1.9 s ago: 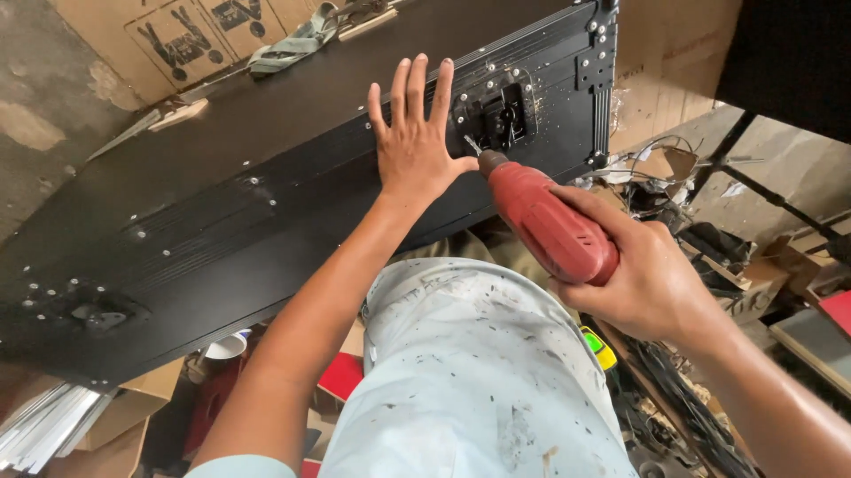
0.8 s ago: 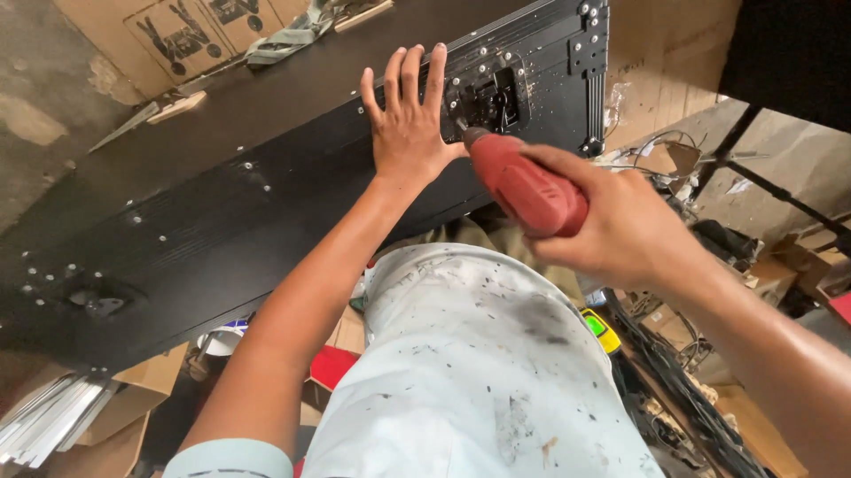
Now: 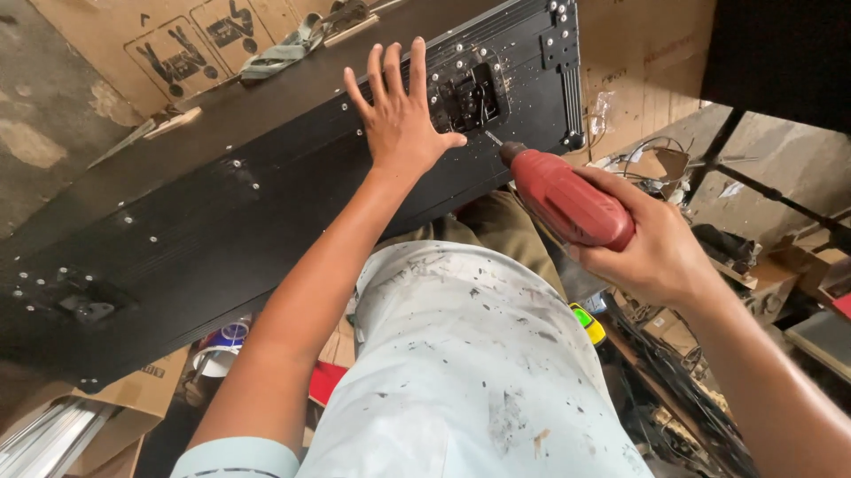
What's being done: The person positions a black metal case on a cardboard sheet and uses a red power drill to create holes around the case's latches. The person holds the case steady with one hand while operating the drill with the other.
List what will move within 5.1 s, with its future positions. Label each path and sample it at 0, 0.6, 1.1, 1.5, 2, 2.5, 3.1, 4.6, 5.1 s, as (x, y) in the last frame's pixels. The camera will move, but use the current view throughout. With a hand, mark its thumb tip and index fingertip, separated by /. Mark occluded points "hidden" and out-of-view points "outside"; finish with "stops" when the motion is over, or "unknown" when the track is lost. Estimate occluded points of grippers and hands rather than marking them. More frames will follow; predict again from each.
red power drill: (568, 199) (553, 199) (538, 184) (547, 180) (575, 240) (563, 249) (556, 251) (671, 146) (674, 89)
left hand: (466, 139)/(417, 41) (468, 141)/(422, 42) (467, 144)/(420, 46) (469, 142)/(426, 43) (464, 143)/(419, 42) (464, 139)/(419, 44) (465, 139)/(419, 44) (488, 127)/(428, 35) (479, 136)/(433, 36)
right hand: (576, 252)/(577, 172) (560, 254)/(557, 173) (548, 242)/(543, 152) (550, 234)/(552, 154) (577, 293)/(585, 218) (568, 299)/(568, 230) (560, 306)/(564, 228) (681, 201)/(681, 124) (695, 151)/(670, 57)

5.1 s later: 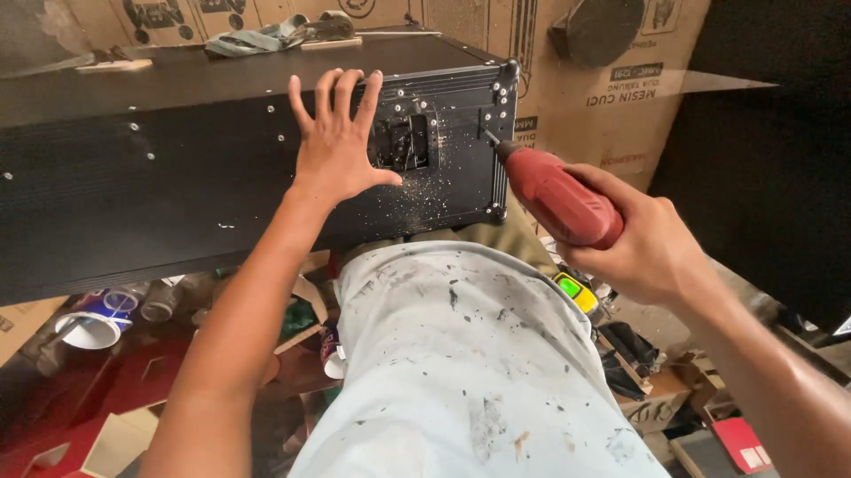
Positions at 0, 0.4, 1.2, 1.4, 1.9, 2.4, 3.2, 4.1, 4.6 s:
red power drill: (560, 197) (551, 186) (577, 203) (582, 196) (573, 187) (563, 185) (563, 191) (638, 201) (648, 204)
left hand: (403, 181)/(376, 75) (406, 179)/(377, 73) (410, 175)/(380, 72) (408, 176)/(376, 73) (409, 175)/(380, 75) (411, 177)/(379, 74) (412, 175)/(382, 72) (408, 171)/(378, 70) (382, 201)/(331, 165)
right hand: (563, 258)/(565, 167) (552, 254)/(553, 157) (574, 267)/(581, 173) (581, 259)/(585, 169) (576, 255)/(577, 158) (567, 245)/(564, 160) (565, 253)/(563, 166) (646, 260)/(647, 177) (652, 247)/(660, 176)

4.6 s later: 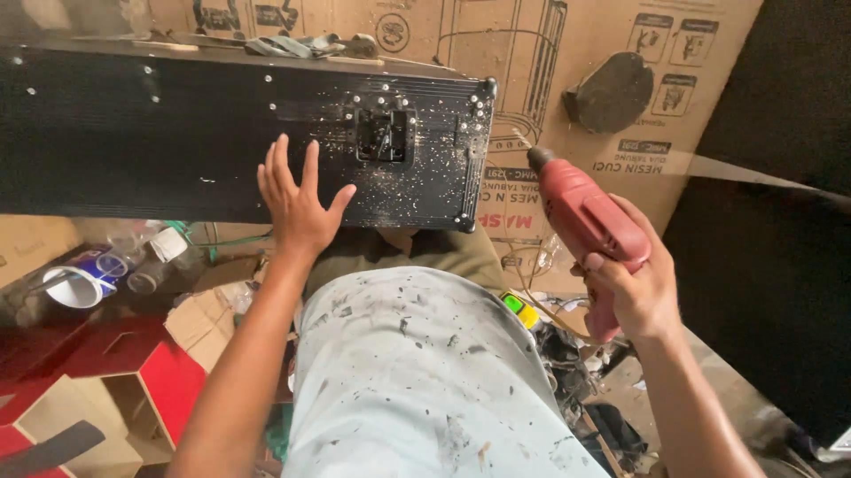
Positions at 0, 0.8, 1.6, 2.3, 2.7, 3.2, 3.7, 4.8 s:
red power drill: (590, 216) (240, 263) (240, 182) (201, 178) (208, 159) (180, 170) (49, 163) (29, 155)
left hand: (355, 188)/(315, 145) (163, 316)/(148, 307) outside outside outside outside outside outside
right hand: (586, 255)/(608, 196) (244, 312)/(254, 232) (226, 219)/(262, 157) (173, 238)/(226, 156) (180, 214)/(234, 138) (149, 223)/(213, 147) (11, 220)/(84, 142) outside/(64, 136)

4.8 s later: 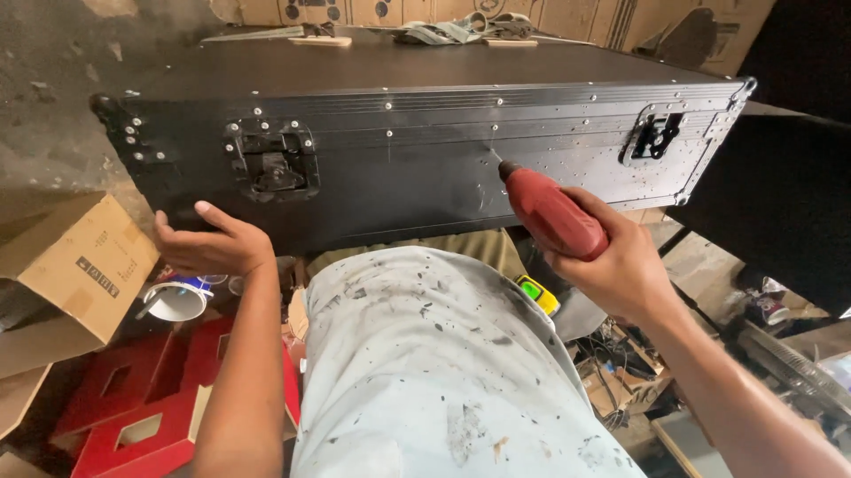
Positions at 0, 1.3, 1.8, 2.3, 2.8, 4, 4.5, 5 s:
red power drill: (553, 212) (420, 240) (424, 234) (415, 221) (368, 250) (336, 251) (318, 245) (310, 256)
left hand: (194, 207)/(163, 216) (201, 200)/(157, 212) (207, 199)/(158, 212) (211, 199)/(161, 211) (252, 200)/(196, 186) (307, 184)/(280, 146) stops
right hand: (550, 262)/(561, 191) (413, 306)/(430, 218) (413, 292)/(437, 211) (401, 277)/(428, 198) (359, 317)/(386, 225) (328, 321)/(355, 225) (321, 316)/(331, 216) (310, 321)/(317, 223)

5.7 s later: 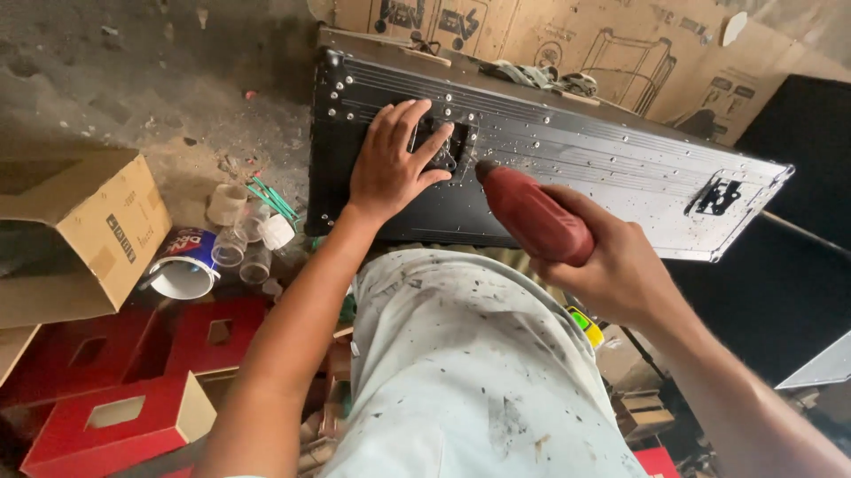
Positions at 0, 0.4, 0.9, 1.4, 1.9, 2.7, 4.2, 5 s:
red power drill: (535, 215) (522, 226) (477, 218) (460, 213) (459, 204) (550, 249) (503, 257) (485, 234)
left hand: (451, 175)/(451, 125) (449, 170)/(436, 154) (435, 164)/(426, 181) (419, 169)/(424, 188) (420, 168)/(422, 193) (430, 165)/(435, 144) (435, 165)/(413, 162) (436, 168)/(411, 161)
right hand: (530, 276)/(536, 189) (529, 296)/(529, 193) (487, 283)/(483, 187) (478, 276)/(462, 178) (474, 268)/(463, 171) (564, 322)/(562, 222) (510, 320)/(506, 226) (472, 299)/(489, 206)

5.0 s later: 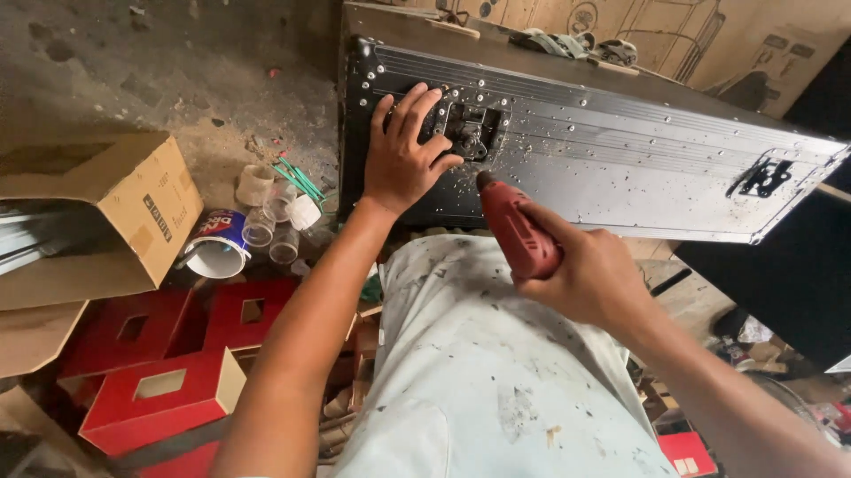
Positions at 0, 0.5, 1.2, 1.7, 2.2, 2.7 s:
red power drill: (517, 228) (533, 255) (496, 245) (481, 243) (474, 229) (618, 253)
left hand: (465, 157)/(441, 150) (466, 161)/(395, 109) (467, 150)/(395, 135) stops
right hand: (504, 293)/(521, 199) (549, 330)/(541, 222) (521, 301)/(498, 214) (499, 298)/(477, 209) (492, 276)/(471, 202) (627, 319)/(635, 226)

